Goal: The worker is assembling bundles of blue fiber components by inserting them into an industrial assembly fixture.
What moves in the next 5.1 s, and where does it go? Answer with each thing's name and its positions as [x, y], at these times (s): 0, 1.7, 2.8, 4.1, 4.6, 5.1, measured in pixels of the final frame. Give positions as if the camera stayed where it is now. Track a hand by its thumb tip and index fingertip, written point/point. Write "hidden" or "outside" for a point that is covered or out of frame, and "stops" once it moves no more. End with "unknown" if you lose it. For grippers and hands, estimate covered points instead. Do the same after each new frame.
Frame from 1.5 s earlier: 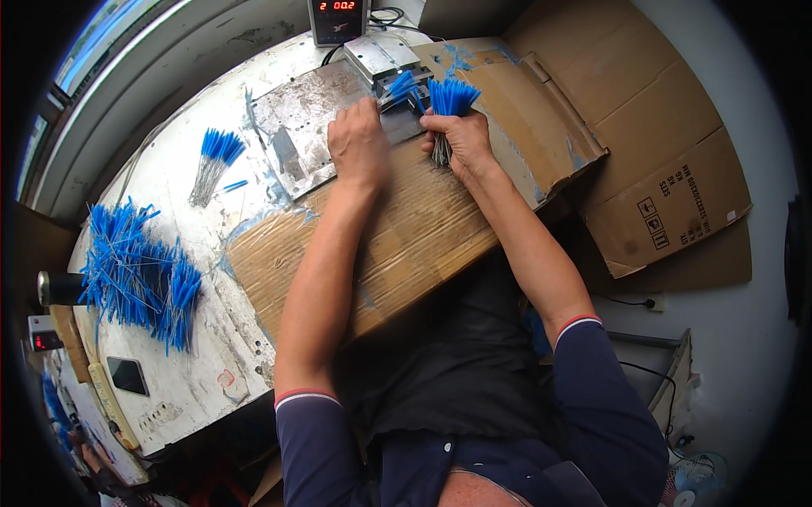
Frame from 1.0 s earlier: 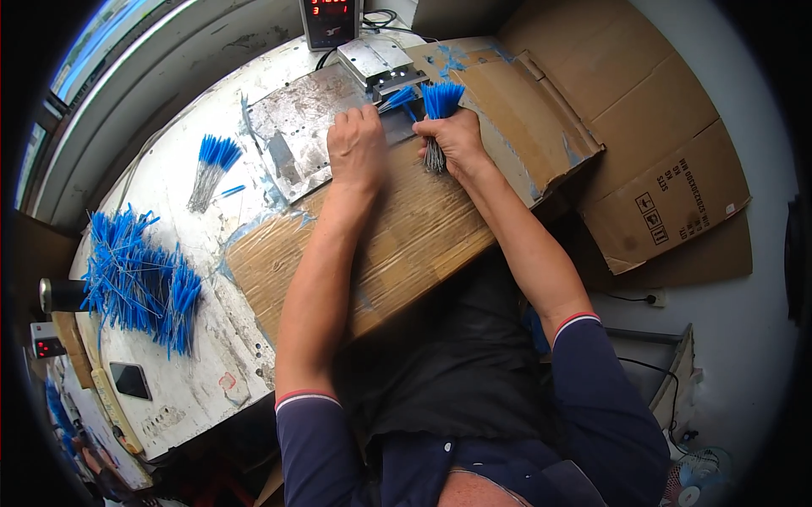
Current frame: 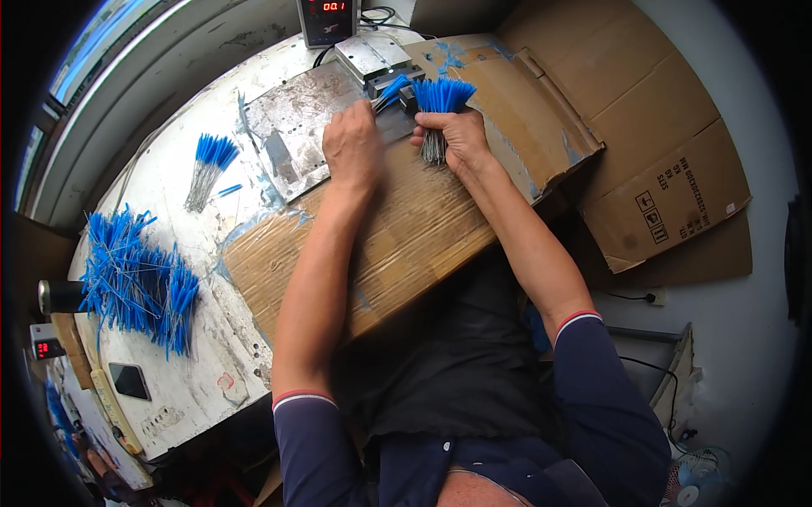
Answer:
large bundle of blue-tipped wire brushes: [439, 114] [424, 121] [435, 113] [429, 109] [438, 118] [438, 121]
small bunch of blue-tipped wire brushes: [386, 96] [369, 83] [378, 89] [370, 89] [386, 99] [380, 99]
left hand: [374, 110]/[369, 114] [375, 102]/[382, 102] [365, 108]/[362, 108] [353, 108]/[355, 103] [368, 115]/[366, 114] [361, 116]/[359, 117]
right hand: [418, 113]/[421, 110] [402, 128]/[408, 118] [413, 114]/[419, 116] [408, 112]/[413, 115] [417, 113]/[423, 116] [414, 124]/[420, 122]

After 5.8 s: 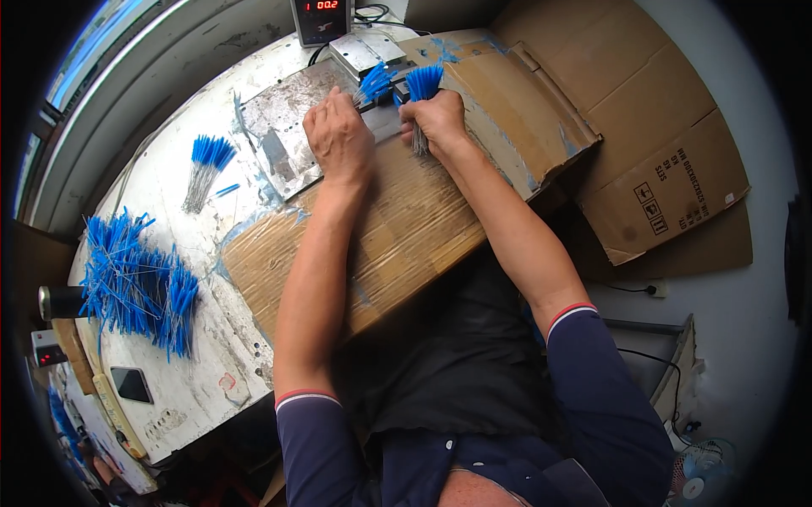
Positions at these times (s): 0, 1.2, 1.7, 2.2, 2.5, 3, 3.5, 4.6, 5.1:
left hand: [348, 104]/[345, 98] [347, 113]/[344, 115] [355, 106]/[350, 104] [359, 120]/[358, 117] [356, 122]/[357, 119] [345, 113]/[346, 109] [357, 115]/[354, 111] [344, 110]/[341, 105] [348, 114]/[347, 106]

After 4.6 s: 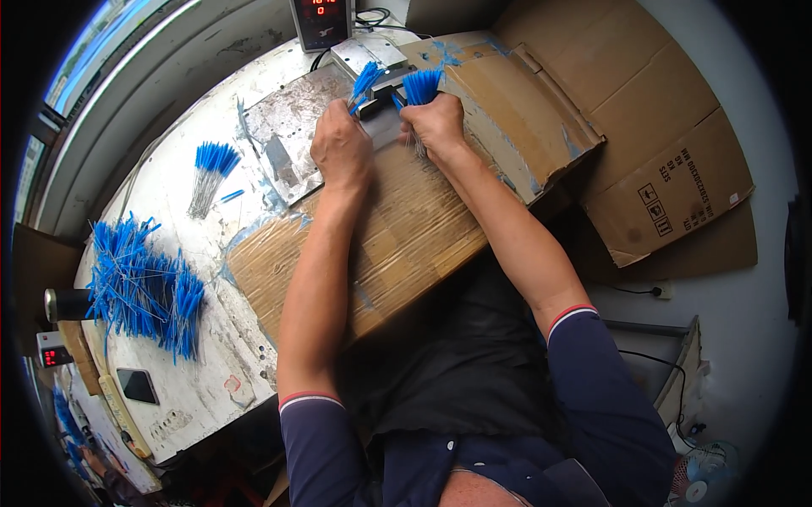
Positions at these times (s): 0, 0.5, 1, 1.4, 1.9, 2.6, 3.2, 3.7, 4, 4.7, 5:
large bundle of blue-tipped wire brushes: [420, 105] [426, 106] [429, 115] [429, 112] [423, 102] [429, 116] [421, 106] [433, 113] [436, 114] [421, 103] [427, 106]
small bunch of blue-tipped wire brushes: [360, 89] [368, 90] [376, 99] [374, 99] [369, 92] [382, 102] [363, 91] [380, 100] [381, 101] [363, 93] [373, 98]
left hand: [350, 112]/[346, 107] [353, 116]/[353, 108] [361, 117]/[359, 110] [353, 122]/[354, 116] [348, 114]/[349, 105] [363, 119]/[363, 116] [345, 115]/[347, 108] [364, 117]/[360, 110] [362, 119]/[361, 112] [348, 114]/[347, 104] [356, 114]/[354, 105]

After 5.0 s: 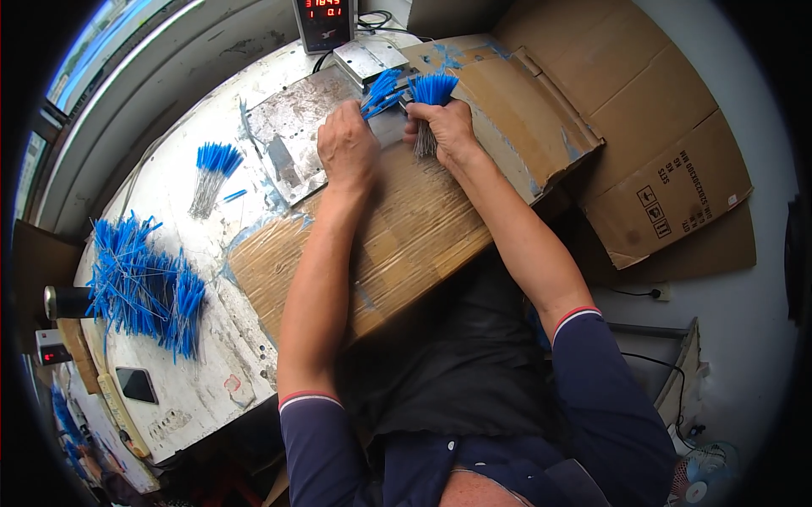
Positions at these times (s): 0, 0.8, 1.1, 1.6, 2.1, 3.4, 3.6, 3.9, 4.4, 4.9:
large bundle of blue-tipped wire brushes: [430, 108] [436, 118] [429, 113] [419, 104] [431, 108] [426, 110] [425, 112] [420, 112] [413, 117] [418, 128]
left hand: [360, 115]/[358, 106] [366, 124]/[367, 117] [353, 117]/[351, 106] [348, 114]/[346, 100] [362, 117]/[358, 108] [350, 112]/[351, 103] [361, 117]/[357, 107] [371, 119]/[362, 111] [378, 119]/[374, 117] [386, 113]/[388, 110]
right hand: [409, 110]/[414, 111] [412, 116]/[417, 119] [402, 114]/[411, 115] [398, 108]/[409, 112] [409, 109]/[414, 107] [406, 116]/[413, 115] [402, 112]/[410, 110] [390, 111]/[398, 103] [382, 111]/[388, 112] [393, 120]/[397, 119]

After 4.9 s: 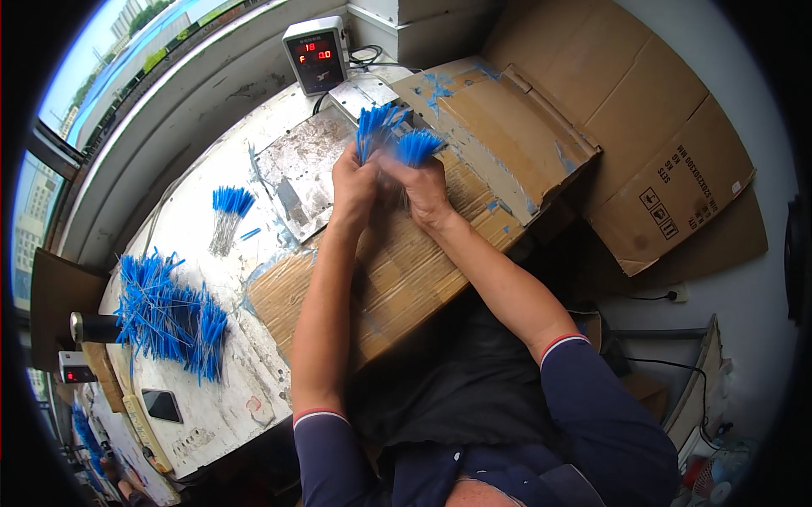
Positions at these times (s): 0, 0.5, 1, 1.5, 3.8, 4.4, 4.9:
large bundle of blue-tipped wire brushes: [410, 162] [429, 151] [432, 148] [433, 148] [437, 148] [427, 148] [416, 140]
small bunch of blue-tipped wire brushes: [370, 134] [349, 131] [380, 140] [338, 131] [366, 146] [370, 146] [344, 143]
left hand: [380, 150]/[383, 147] [366, 147]/[367, 145] [391, 158]/[393, 157] [361, 146]/[368, 144] [362, 161]/[359, 159] [361, 165]/[357, 161] [344, 160]/[341, 157]
right hand: [385, 158]/[389, 156] [410, 143]/[408, 142] [412, 138]/[412, 139] [411, 139]/[410, 131] [411, 151]/[416, 147] [405, 157]/[411, 153] [403, 151]/[409, 153]

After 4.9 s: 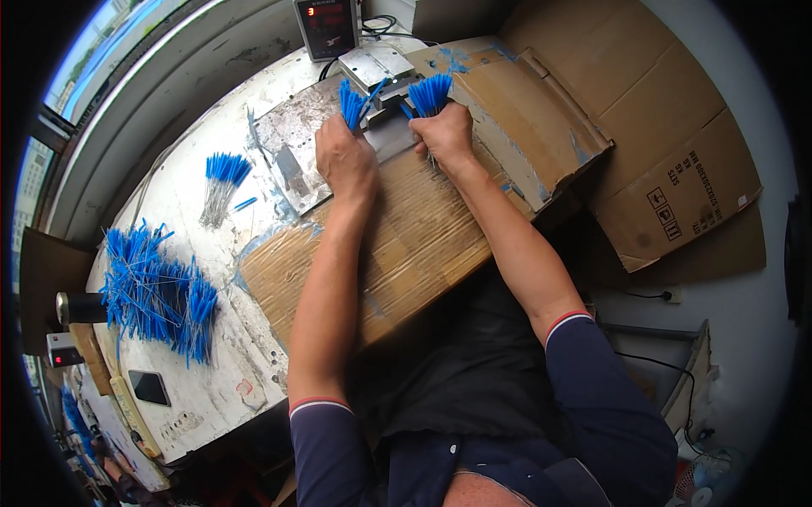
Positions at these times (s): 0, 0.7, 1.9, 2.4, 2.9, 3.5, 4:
large bundle of blue-tipped wire brushes: [429, 114] [446, 122] [431, 117] [430, 113] [443, 122] [435, 119] [432, 111]
small bunch of blue-tipped wire brushes: [353, 112] [372, 114] [364, 111] [362, 109] [378, 114] [365, 111] [359, 109]
left hand: [351, 129]/[348, 125] [368, 129]/[362, 128] [360, 128]/[354, 123] [358, 126]/[354, 121] [370, 130]/[365, 126] [359, 130]/[357, 128] [355, 122]/[350, 120]

